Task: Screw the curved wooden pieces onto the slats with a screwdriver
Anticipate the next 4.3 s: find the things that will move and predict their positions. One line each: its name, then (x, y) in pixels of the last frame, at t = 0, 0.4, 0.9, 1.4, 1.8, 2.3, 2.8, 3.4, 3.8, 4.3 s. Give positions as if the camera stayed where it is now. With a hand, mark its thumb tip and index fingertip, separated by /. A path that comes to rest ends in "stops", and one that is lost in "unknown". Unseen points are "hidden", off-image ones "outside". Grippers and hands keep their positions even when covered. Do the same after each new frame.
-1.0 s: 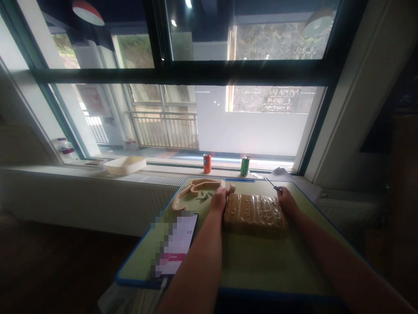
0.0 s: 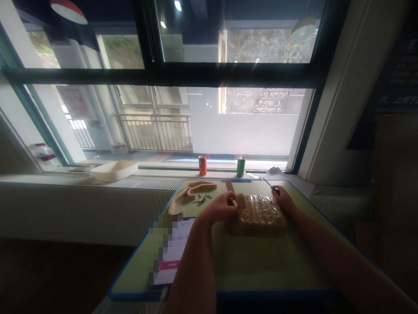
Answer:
curved wooden piece: (231, 194) (232, 200) (240, 195) (234, 195) (236, 198) (243, 203) stops
left hand: (240, 212)/(241, 201) (227, 198)/(235, 193) (232, 198)/(233, 198) (233, 202)/(234, 204) (255, 214)/(241, 208) (219, 194)/(218, 186) (221, 202)/(216, 199) (221, 201)/(219, 201) (226, 199)/(222, 197) (220, 200)/(222, 203)
right hand: (273, 191)/(273, 187) (272, 191)/(272, 187) (272, 191)/(271, 188) (271, 191)/(269, 189) (267, 193)/(266, 195) (273, 197)/(271, 195) stops

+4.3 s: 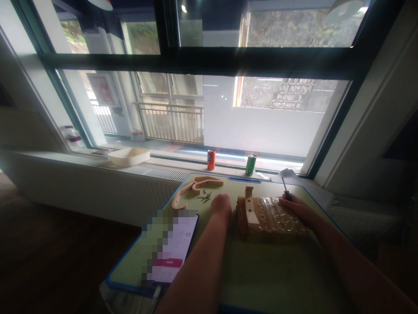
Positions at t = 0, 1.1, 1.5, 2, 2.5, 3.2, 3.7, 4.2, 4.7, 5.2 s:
black-handled screwdriver: (287, 193) (288, 191) (261, 183) (264, 188) (273, 186) (266, 188) (268, 189) (277, 167) (277, 164) (273, 167)
curved wooden piece: (250, 207) (250, 207) (250, 207) (250, 210) (271, 224) (275, 227) (272, 227) (277, 227) (277, 231) (271, 237)
small metal screw: hidden (218, 187) (202, 185) (238, 196) (255, 207) (268, 211) (269, 210) (273, 211) (273, 213) (270, 216)
left hand: (225, 199)/(228, 202) (219, 186)/(222, 186) (204, 185)/(204, 183) (241, 190)/(240, 193) (257, 203)/(256, 207) (274, 215)/(271, 213) (272, 212)/(273, 210) (274, 214)/(276, 214) (274, 216)/(275, 212) (272, 219)/(276, 215)
right hand: (281, 200)/(283, 201) (283, 196)/(285, 198) (258, 195)/(257, 188) (268, 204)/(263, 196) (279, 205)/(271, 196) (271, 209)/(265, 198) (277, 213)/(265, 197) (278, 174)/(278, 180) (280, 169)/(276, 170) (277, 175)/(274, 173)

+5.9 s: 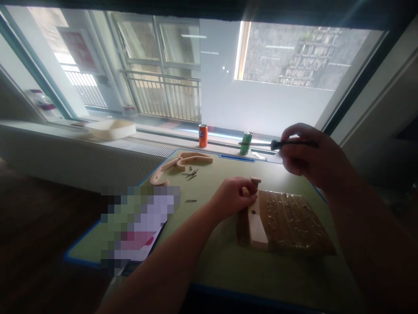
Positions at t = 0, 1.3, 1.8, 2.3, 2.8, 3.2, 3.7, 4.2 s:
black-handled screwdriver: (274, 145) (268, 171) (268, 172) (265, 172) (265, 174) (264, 176) stops
right hand: (283, 150)/(284, 143) (257, 167)/(275, 174) (258, 168)/(276, 174) (259, 162)/(277, 172) (258, 163)/(277, 172) (256, 164)/(274, 175) (253, 166)/(269, 176) (254, 166)/(270, 176)

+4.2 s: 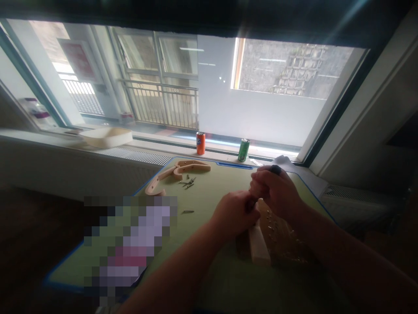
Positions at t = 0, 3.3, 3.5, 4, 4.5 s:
left hand: (254, 209)/(254, 209) outside (236, 172)/(235, 188) (251, 213)/(256, 202) (260, 217)/(260, 202)
right hand: (253, 175)/(269, 185) (261, 172)/(279, 181) (260, 172)/(277, 181) (257, 171)/(274, 181) (257, 173)/(274, 184)

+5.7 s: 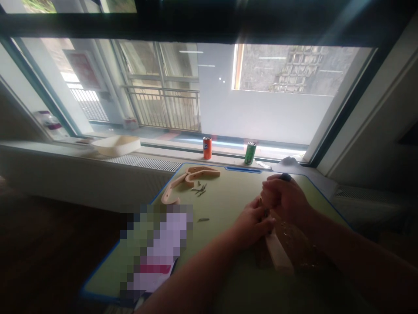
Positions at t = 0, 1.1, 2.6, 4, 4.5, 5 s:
black-handled screwdriver: (276, 192) (274, 210) (279, 211) (284, 210) (281, 208) (276, 208)
curved wooden piece: (274, 243) (281, 244) (287, 249) (297, 253) (290, 250) (278, 247)
left hand: (278, 223)/(281, 213) (280, 223)/(281, 212) (281, 232)/(278, 199) (285, 234)/(281, 210) (280, 231)/(276, 205) (275, 225)/(273, 200)
right hand: (264, 184)/(283, 193) (276, 218)/(271, 217) (282, 217)/(279, 222) (282, 217)/(285, 223) (280, 216)/(277, 221) (277, 215)/(276, 220)

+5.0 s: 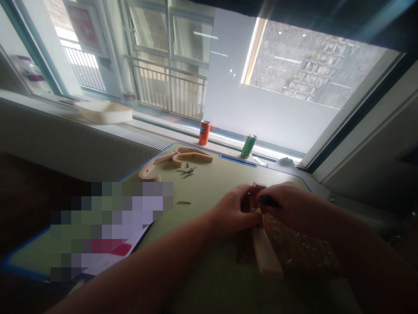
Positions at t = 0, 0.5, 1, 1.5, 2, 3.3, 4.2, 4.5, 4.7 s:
black-handled screwdriver: (266, 201) (265, 199) (269, 197) (285, 170) (277, 171) (268, 176) (267, 177) stops
left hand: (262, 219)/(265, 192) (259, 220)/(265, 196) (259, 218)/(266, 196) (262, 214)/(264, 202) (264, 215)/(262, 202) (262, 216)/(263, 205) (264, 217)/(263, 205) (263, 216)/(266, 200) (263, 216)/(263, 203)
right hand: (266, 209)/(264, 215) (263, 207)/(265, 213) (260, 207)/(264, 208) (282, 169)/(274, 162) (278, 170)/(273, 154) (283, 166)/(272, 149) (271, 171)/(269, 152) (273, 170)/(264, 154) (270, 173)/(269, 149)

